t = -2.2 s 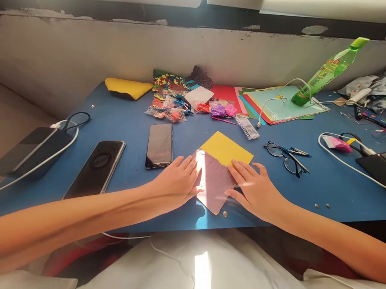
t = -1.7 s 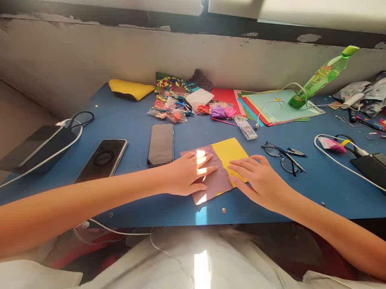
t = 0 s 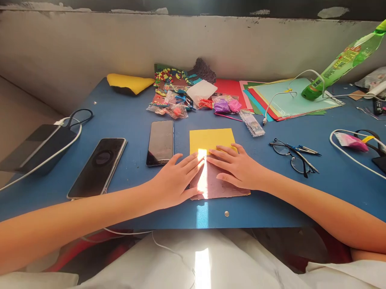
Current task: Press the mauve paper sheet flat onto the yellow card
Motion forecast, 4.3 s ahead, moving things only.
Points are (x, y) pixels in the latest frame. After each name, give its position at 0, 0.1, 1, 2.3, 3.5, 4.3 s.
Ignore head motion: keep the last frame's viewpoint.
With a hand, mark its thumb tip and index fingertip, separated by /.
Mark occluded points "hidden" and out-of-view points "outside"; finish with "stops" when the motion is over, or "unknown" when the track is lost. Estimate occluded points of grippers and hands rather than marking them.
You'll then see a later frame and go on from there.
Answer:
left hand: (202, 188)/(205, 165) (202, 189)/(204, 166) (202, 198)/(210, 176) (226, 187)/(232, 165) (229, 174)/(235, 164) (227, 174)/(236, 162)
right hand: (216, 174)/(206, 161) (217, 173)/(206, 160) (242, 164)/(216, 139) (242, 175)/(232, 165) (248, 172)/(235, 169) (248, 172)/(233, 167)

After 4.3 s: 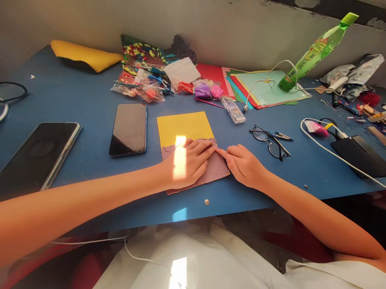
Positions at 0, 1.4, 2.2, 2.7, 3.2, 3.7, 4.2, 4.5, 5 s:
right hand: (228, 156)/(213, 153) (230, 158)/(221, 160) (227, 157)/(216, 154) (222, 156)/(213, 148) (231, 151)/(219, 148) (224, 152)/(215, 147) (223, 152)/(217, 149) (221, 153)/(214, 148) (220, 152)/(213, 145)

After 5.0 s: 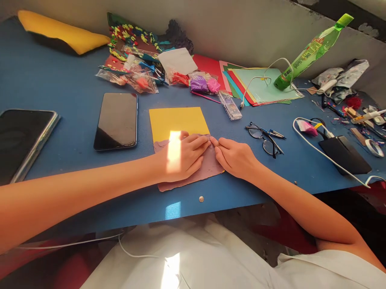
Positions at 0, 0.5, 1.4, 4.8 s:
left hand: (203, 155)/(207, 148) (202, 155)/(209, 143) (198, 192)/(206, 164) unknown
right hand: (216, 149)/(208, 141) (219, 150)/(211, 149) (228, 149)/(216, 134) (200, 104)/(187, 100)

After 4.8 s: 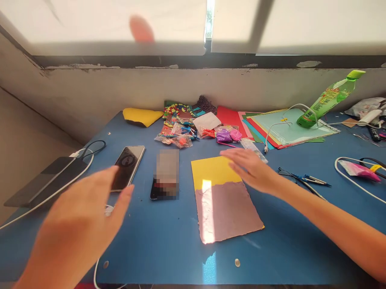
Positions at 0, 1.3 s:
right hand: (229, 163)/(218, 156) (243, 125)/(237, 121)

